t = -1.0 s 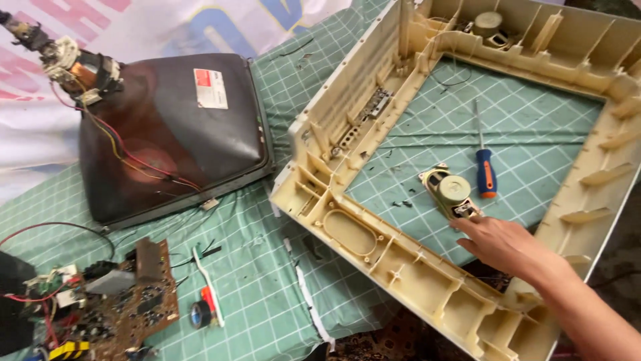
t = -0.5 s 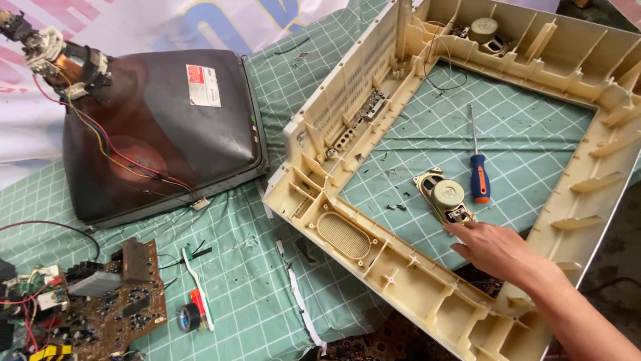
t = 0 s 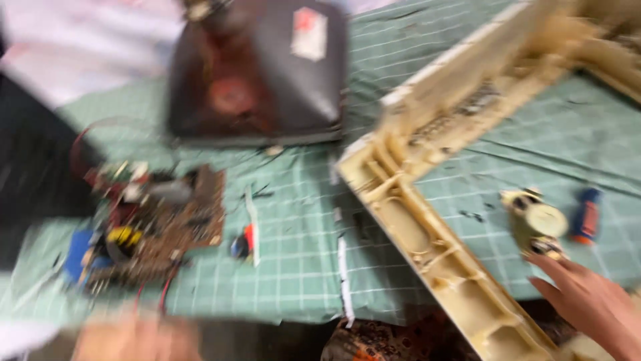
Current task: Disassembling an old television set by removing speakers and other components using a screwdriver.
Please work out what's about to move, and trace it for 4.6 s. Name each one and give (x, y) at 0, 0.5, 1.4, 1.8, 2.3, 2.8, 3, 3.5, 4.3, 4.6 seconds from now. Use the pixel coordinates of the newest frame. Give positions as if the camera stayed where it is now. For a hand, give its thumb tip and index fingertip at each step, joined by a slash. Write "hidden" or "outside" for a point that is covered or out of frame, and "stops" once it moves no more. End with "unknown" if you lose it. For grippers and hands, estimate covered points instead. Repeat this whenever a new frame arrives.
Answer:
small translucent purple pen-like tool: hidden hidden hidden hidden (256, 213) (597, 276) outside outside (620, 239) (598, 243)
right hand: (532, 283)/(528, 258) (544, 273)/(539, 249) (544, 275)/(539, 252) (539, 281)/(537, 258) (536, 277)/(534, 254) (578, 291)/(609, 231) outside (629, 213)/(617, 199) (598, 216)/(589, 225) (579, 222)/(574, 230)

